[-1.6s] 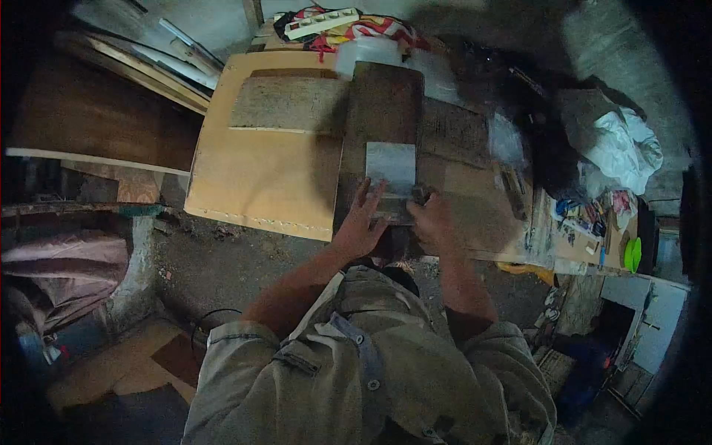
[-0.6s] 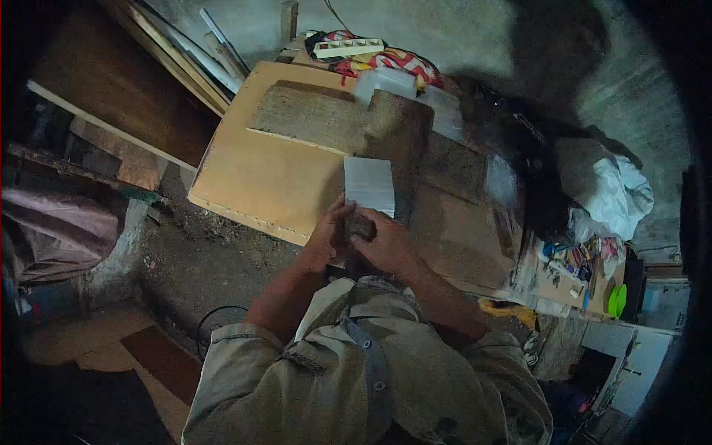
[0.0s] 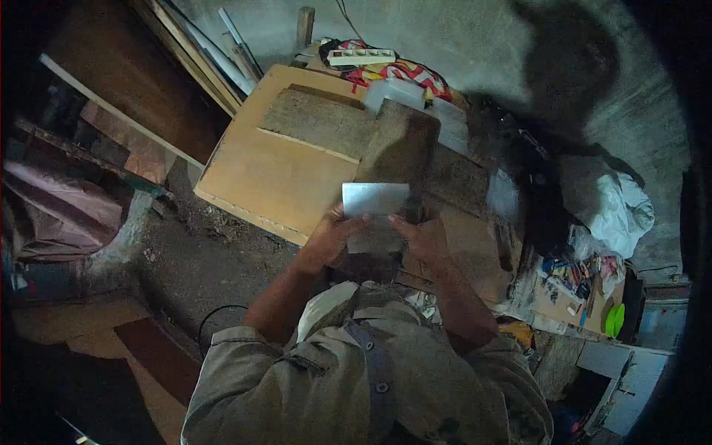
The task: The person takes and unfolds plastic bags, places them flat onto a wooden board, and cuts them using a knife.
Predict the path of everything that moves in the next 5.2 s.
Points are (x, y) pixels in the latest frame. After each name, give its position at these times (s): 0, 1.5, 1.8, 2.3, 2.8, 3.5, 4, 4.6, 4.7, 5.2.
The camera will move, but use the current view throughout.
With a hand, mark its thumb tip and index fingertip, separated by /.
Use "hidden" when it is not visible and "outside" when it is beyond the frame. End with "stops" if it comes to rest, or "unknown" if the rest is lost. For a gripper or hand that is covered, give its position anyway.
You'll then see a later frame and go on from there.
stack of clear plastic bags: (375, 211) (386, 218) (386, 218) (386, 218) (368, 212) (366, 210) (369, 202) (386, 198) (395, 200) (460, 218)
knife with wooden handle: (414, 216) (429, 207) (419, 231) (422, 221) (408, 213) (414, 218) (416, 228) (434, 244) (442, 244) (495, 257)
dark wooden board: (389, 178) (389, 188) (389, 187) (387, 183) (364, 180) (361, 177) (358, 169) (370, 168) (378, 169) (455, 177)
left hand: (368, 217)/(374, 207) (358, 234)/(340, 204) (351, 229)/(338, 209) (344, 224)/(341, 206) (326, 229)/(323, 212) (319, 208)/(325, 218) (316, 203)/(328, 213) (322, 200)/(341, 205) (325, 191)/(343, 199) (340, 132)/(329, 116)
right hand: (392, 222)/(403, 213) (420, 203)/(437, 199) (409, 216)/(420, 219) (412, 208)/(420, 212) (393, 200)/(403, 200) (390, 190)/(393, 200) (401, 211)/(396, 202) (422, 232)/(414, 211) (428, 235)/(421, 219) (486, 254)/(494, 236)

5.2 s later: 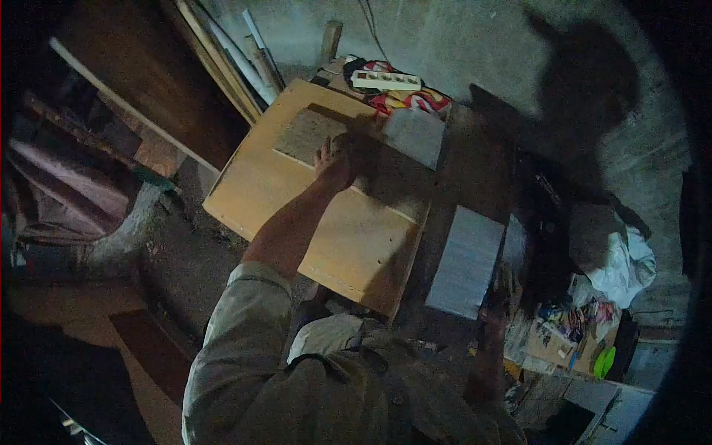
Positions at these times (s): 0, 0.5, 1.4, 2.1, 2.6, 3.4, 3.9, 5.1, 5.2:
stack of clear plastic bags: (466, 263) (489, 310) (494, 309) (494, 273) (446, 237) (339, 229) (320, 222) stops
knife with wooden handle: (495, 306) (495, 356) (492, 357) (505, 321) (487, 281) (392, 238) (372, 234) (358, 193) (359, 191)
dark wooden board: (467, 222) (502, 272) (507, 273) (499, 237) (434, 199) (310, 202) (296, 207) (286, 212) (286, 212)
pale weathered wooden plank: (384, 174) (397, 178) (368, 209) (304, 201) (280, 199) (251, 198) (241, 225) stops
left hand: (357, 164)/(348, 146) (380, 146)/(374, 125) (354, 176)/(338, 159) (250, 207)/(239, 219) (244, 195)/(232, 212) (233, 197)/(228, 200) (277, 263)/(276, 257) (324, 273)/(306, 265) (335, 268)/(318, 253)
right hand: (486, 302)/(497, 285) (484, 353)/(491, 344) (478, 361)/(480, 355) (488, 321)/(492, 311) (465, 281)/(470, 261) (380, 247)/(368, 226) (357, 231)/(349, 223) (358, 209)/(352, 195) (356, 208)/(349, 194)

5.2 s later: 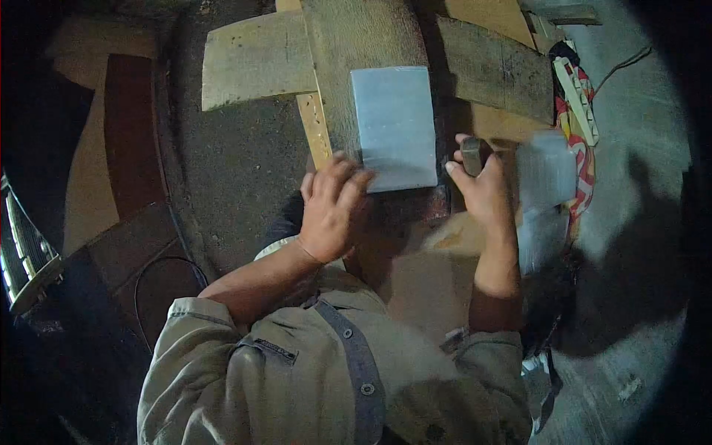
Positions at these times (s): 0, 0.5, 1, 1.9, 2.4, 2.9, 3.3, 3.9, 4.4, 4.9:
knife with wooden handle: (471, 158) (440, 175) (502, 176) (416, 87) (434, 81) (484, 95) (428, 97) (465, 105) (463, 116) (439, 107)
left hand: (361, 201)/(362, 168) (382, 224)/(403, 187) (404, 239)/(406, 188) (404, 240)/(405, 187) (404, 241)/(405, 187) (404, 240)/(405, 186) (403, 239)/(404, 189) (401, 235)/(403, 185) (394, 225)/(403, 185) (395, 226)/(404, 185)
right hand: (449, 169)/(457, 145) (429, 177)/(441, 152) (476, 162)/(490, 148) (564, 208)/(476, 98) (584, 212)/(483, 88) (603, 190)/(519, 88) (587, 216)/(492, 111) (599, 217)/(513, 113) (597, 250)/(524, 140) (583, 228)/(496, 126)

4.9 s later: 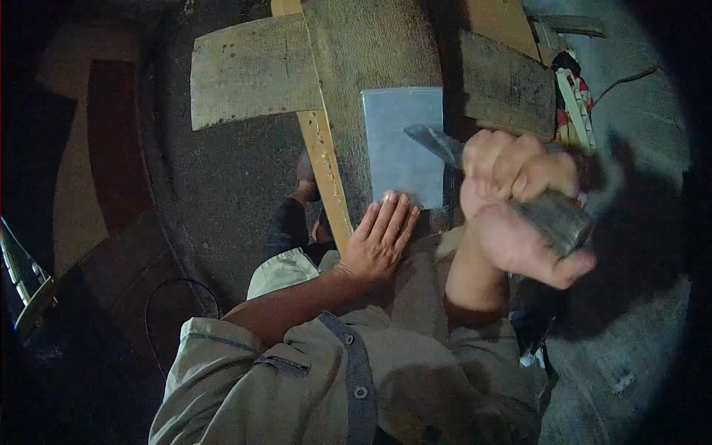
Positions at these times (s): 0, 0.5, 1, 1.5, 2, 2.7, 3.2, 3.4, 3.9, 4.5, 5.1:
knife with wooden handle: (488, 175) (515, 184) (488, 213) (517, 217) (492, 220) (508, 215) (457, 241) (466, 231) (497, 229) (492, 267) (465, 274)
right hand: (597, 304)/(546, 211) (596, 301)/(552, 207) (575, 331)/(526, 238) (591, 335)/(555, 250) (571, 333)/(524, 244) (575, 322)/(533, 233) (539, 346)/(487, 266) (543, 338)/(495, 256) (565, 334)/(524, 252) (550, 364)/(518, 291) (528, 367)/(484, 288)

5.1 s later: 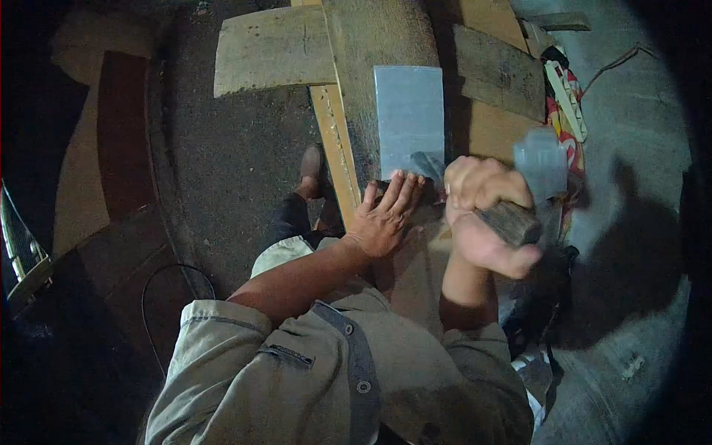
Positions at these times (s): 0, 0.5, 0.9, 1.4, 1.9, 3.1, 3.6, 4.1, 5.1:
knife with wooden handle: (471, 191) (501, 193) (459, 204) (496, 204) (512, 218) (476, 217) (508, 214) (511, 177) (478, 93)
left hand: (415, 228)/(418, 186) (411, 225)/(417, 186) (402, 225)/(411, 193) (411, 223)/(417, 186) (417, 227)/(420, 183) (395, 153)/(411, 112) (395, 155)/(411, 111) (394, 170)/(388, 87) (394, 171)/(364, 76)
right hand: (549, 286)/(489, 206) (566, 287)/(522, 212) (538, 294)/(480, 225) (566, 294)/(515, 224) (573, 293)/(534, 230) (549, 304)/(496, 234) (566, 291)/(526, 226) (577, 271)/(535, 189) (585, 180)/(505, 95)

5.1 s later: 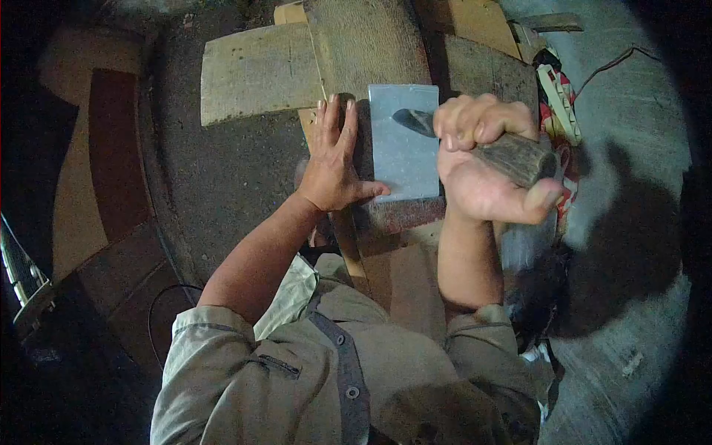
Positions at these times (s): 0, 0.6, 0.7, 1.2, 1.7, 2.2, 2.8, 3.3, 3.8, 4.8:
knife with wooden handle: (465, 136) (443, 120) (446, 115) (459, 204) (447, 257) (510, 226) (526, 138) (488, 202) (431, 221) (433, 220)
pale weathered wooden plank: (311, 66) (311, 66) (311, 66) (311, 66) (311, 66) (311, 66) (311, 66) (311, 66) (314, 61) (324, 79)
left hand: (385, 195)/(351, 101) (385, 192)/(349, 101) (384, 192)/(351, 103) (366, 152)/(383, 128) (367, 155)/(382, 128) (389, 195)/(384, 129) (386, 189)/(384, 126) (383, 189)/(383, 126) (266, 83)/(213, 57) (367, 213)/(333, 168)
right hand: (573, 226)/(494, 137) (566, 238)/(487, 126) (566, 216)/(479, 111) (557, 312)/(495, 219) (515, 348)/(458, 269) (572, 307)/(538, 238) (599, 215)/(550, 136) (472, 196)/(480, 184) (412, 224)/(452, 191) (408, 231)/(452, 202)

